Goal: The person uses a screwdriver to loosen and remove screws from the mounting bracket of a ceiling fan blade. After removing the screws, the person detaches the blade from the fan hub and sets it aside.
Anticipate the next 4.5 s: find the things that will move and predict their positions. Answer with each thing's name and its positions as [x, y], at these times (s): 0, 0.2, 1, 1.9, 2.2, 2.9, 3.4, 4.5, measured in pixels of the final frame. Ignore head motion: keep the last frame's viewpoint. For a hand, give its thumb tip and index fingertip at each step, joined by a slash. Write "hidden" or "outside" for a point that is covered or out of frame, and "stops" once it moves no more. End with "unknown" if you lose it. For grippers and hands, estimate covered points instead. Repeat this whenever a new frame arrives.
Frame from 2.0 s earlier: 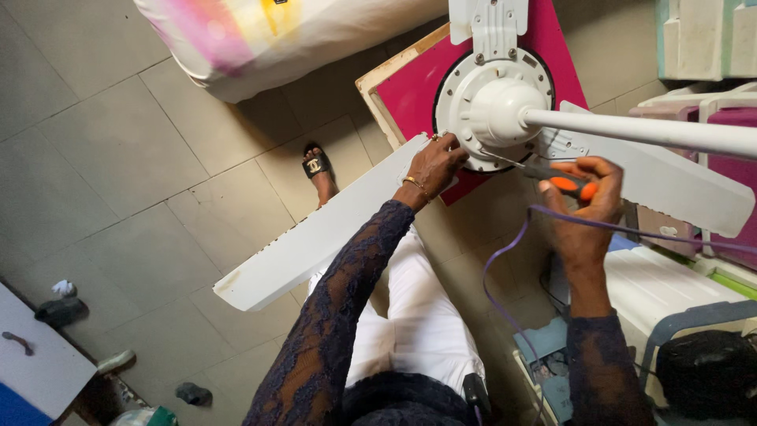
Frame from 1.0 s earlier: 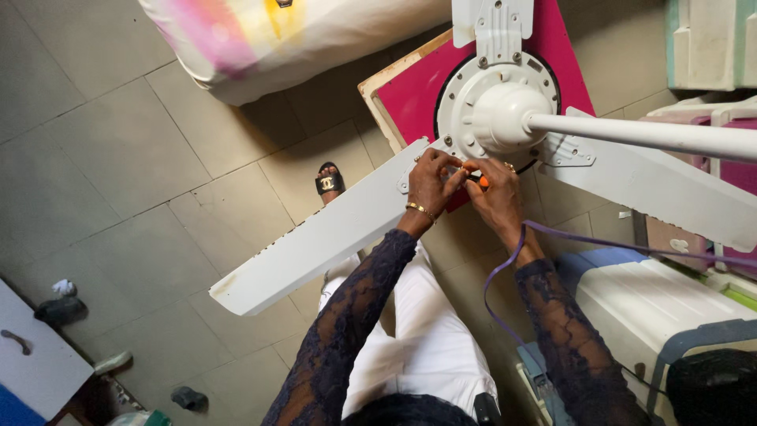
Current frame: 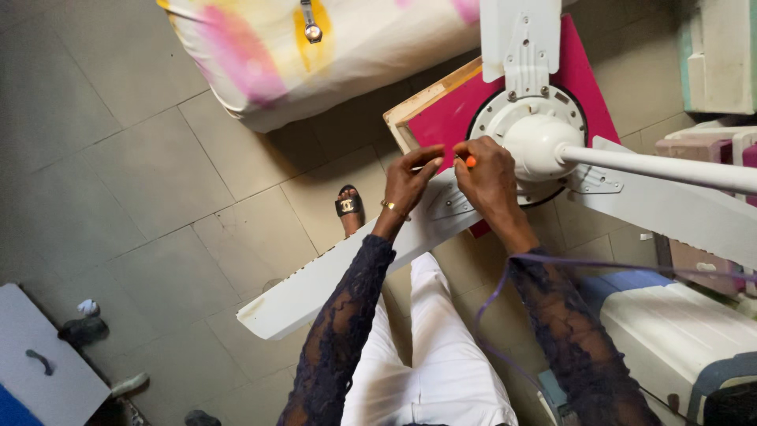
orange and black screwdriver: [470, 162] [456, 154] [477, 162] [502, 191] [503, 189] [554, 195] [522, 168] [507, 186]
small metal screw: [442, 154] [446, 154] [441, 131] [444, 123] stops
left hand: [440, 161]/[440, 148] [443, 155]/[450, 136] [446, 135]/[443, 128] [446, 207]/[447, 195] [478, 307]/[457, 330] [399, 206]/[381, 222] [400, 203]/[385, 213] [463, 184]/[434, 184]
right hand: [456, 161]/[457, 150] [448, 155]/[452, 142] [465, 158]/[465, 144] [487, 186]/[490, 172] [487, 184]/[491, 171] [544, 181]/[569, 154] [516, 172]/[533, 151] [505, 199]/[520, 182]

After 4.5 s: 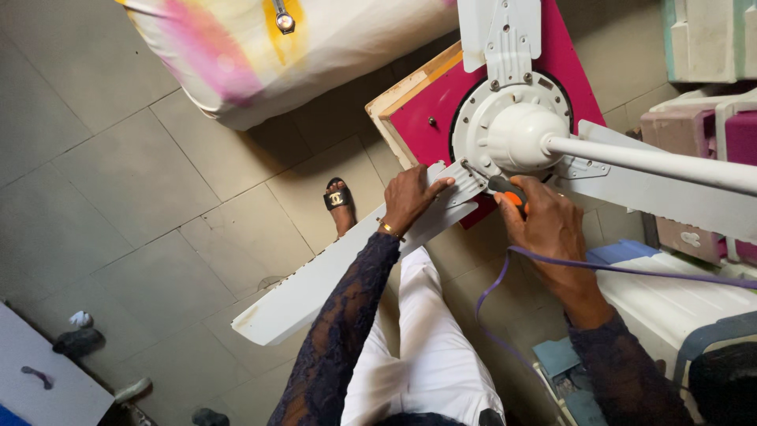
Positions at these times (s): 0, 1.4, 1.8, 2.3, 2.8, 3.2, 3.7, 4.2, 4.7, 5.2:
orange and black screwdriver: [499, 185] [492, 179] [483, 180] [482, 178] [488, 179] [522, 147] [506, 151] [461, 155] [454, 159] [453, 155]
white fan blade with bracket: [358, 256] [354, 256] [354, 252] [352, 256] [348, 262] [345, 266] stops
right hand: [498, 198]/[513, 179] [496, 189]/[504, 185] [493, 209]/[483, 198] [498, 206]/[490, 195] [514, 215]/[493, 192] [534, 172]/[542, 141] [487, 177]/[489, 158] [462, 168]/[466, 160] stops

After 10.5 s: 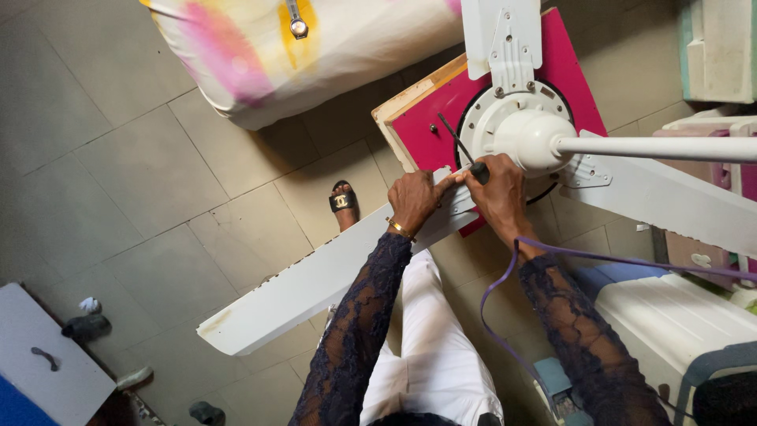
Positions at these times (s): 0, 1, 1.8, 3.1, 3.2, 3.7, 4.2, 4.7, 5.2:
orange and black screwdriver: [474, 166] [524, 167] [451, 162] [432, 161] [429, 174] [403, 210] [377, 226] [333, 238] [325, 249]
white fan blade with bracket: [344, 263] [351, 260] [300, 273] [292, 241] [294, 241] [315, 239] [330, 231] [301, 213] [309, 241]
left hand: [462, 179]/[429, 194] [462, 183]/[426, 200] [388, 187]/[359, 208] [369, 152]/[345, 175] [371, 151]/[348, 174] [364, 141]/[354, 159] [342, 132]/[336, 150] [331, 249]/[284, 185] [299, 230]/[308, 225]
right hand: [468, 174]/[476, 166] [501, 175]/[505, 164] [432, 168]/[432, 163] [415, 159]/[423, 162] [411, 167]/[417, 179] [383, 220]/[383, 212] [352, 232]/[363, 240] [306, 241]/[319, 245] [304, 258]/[306, 253]

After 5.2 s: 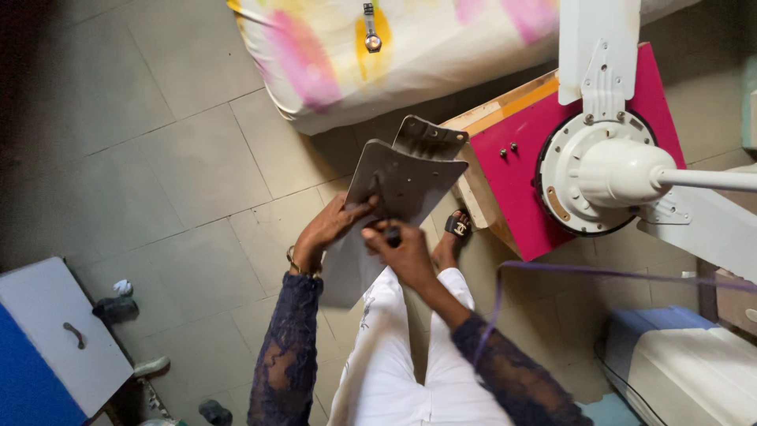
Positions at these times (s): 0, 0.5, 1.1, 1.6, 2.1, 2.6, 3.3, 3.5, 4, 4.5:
orange and black screwdriver: [389, 227] [433, 202] [447, 206] [450, 215] [470, 225] [455, 231] [469, 238] [482, 244] [503, 256] [509, 259]
white fan blade with bracket: [373, 219] [321, 303] [319, 304] [318, 300] [321, 290] [336, 275] [381, 262] [396, 254] [394, 247] [404, 261]
left hand: [366, 205]/[369, 206] [360, 225]/[350, 241] [362, 222]/[353, 235] [359, 221]/[353, 235] [358, 217]/[352, 229] [367, 210]/[358, 216] [350, 254]/[353, 261] [351, 246]/[341, 266] [373, 228]/[362, 235] [385, 240]/[376, 246]
right hand: [369, 233]/[368, 230] [428, 218]/[439, 186] [440, 220]/[448, 195] [450, 230]/[458, 207] [458, 236]/[471, 226] [433, 232]/[433, 225] [445, 229]/[453, 243] [460, 232]/[467, 249] [482, 239]/[483, 258] [492, 244]/[491, 258]

